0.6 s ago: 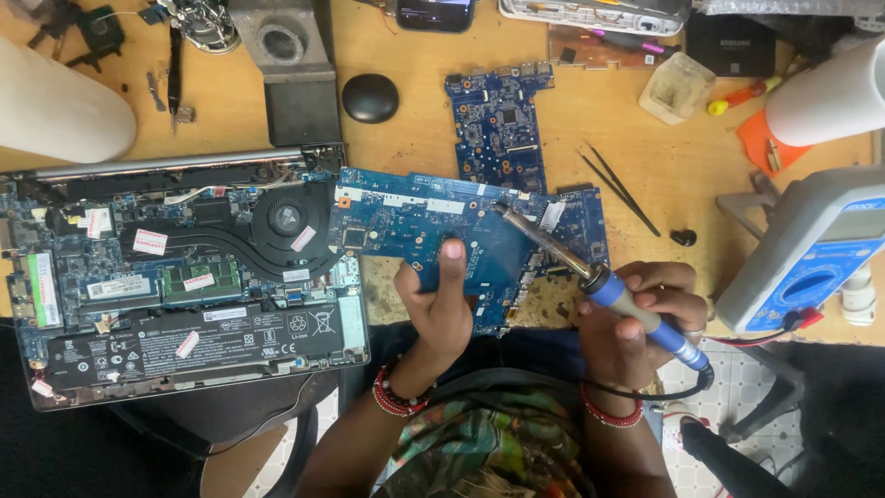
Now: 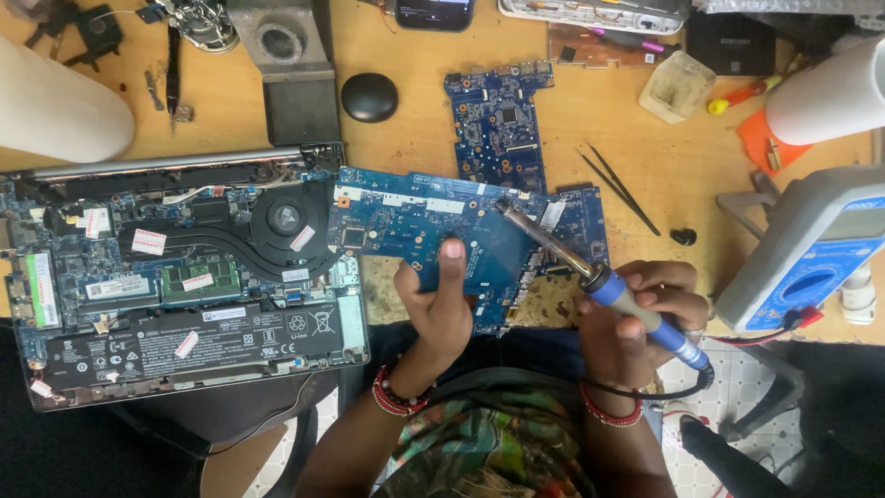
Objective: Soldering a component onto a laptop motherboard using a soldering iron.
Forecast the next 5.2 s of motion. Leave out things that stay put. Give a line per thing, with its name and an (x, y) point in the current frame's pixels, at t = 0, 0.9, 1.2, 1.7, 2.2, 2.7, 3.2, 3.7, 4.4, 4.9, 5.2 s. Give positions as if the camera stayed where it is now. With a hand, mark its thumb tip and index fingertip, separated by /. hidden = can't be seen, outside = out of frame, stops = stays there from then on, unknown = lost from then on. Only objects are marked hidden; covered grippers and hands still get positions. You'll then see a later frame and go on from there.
left hand: (455, 241)/(456, 288) (457, 240)/(454, 293) (457, 241)/(452, 291) (456, 240)/(453, 296) (464, 243)/(453, 293) (462, 242)/(457, 287) (469, 248)/(461, 290) stops
right hand: (634, 320)/(648, 306) (635, 323)/(648, 305) (635, 324)/(649, 306) (639, 325)/(651, 305) (646, 327)/(656, 305) (646, 324)/(658, 305) (653, 323)/(664, 304) stops

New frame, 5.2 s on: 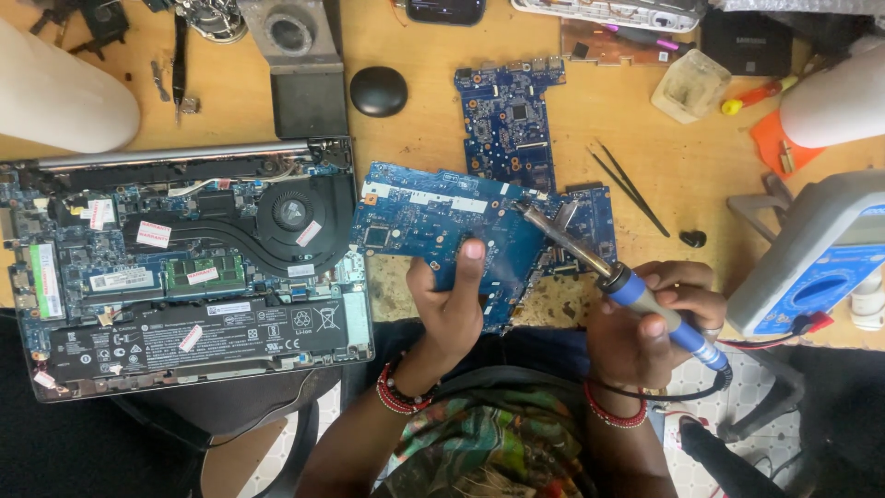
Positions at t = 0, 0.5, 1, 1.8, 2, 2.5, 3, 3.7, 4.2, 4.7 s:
teal-blue motherboard with white strip: (463, 234) (464, 233) (464, 232) (464, 232) (465, 234) (475, 240) stops
blue and grey soldering iron: (626, 288) (627, 287) (626, 286) (626, 286) (628, 285) (638, 287) (641, 288) stops
left hand: (478, 242)/(469, 285) (482, 246)/(467, 292) (480, 243)/(468, 291) (482, 243)/(470, 287) (478, 246)/(470, 293) (488, 253)/(482, 289) (489, 253)/(492, 265) (491, 254)/(493, 269) (493, 253)/(493, 277) (495, 253)/(487, 285)
right hand: (663, 320)/(673, 302) (665, 319)/(675, 301) (664, 319)/(674, 300) (664, 316)/(671, 300) (664, 318)/(674, 296) (671, 312)/(682, 296) (677, 314)/(687, 299) stops

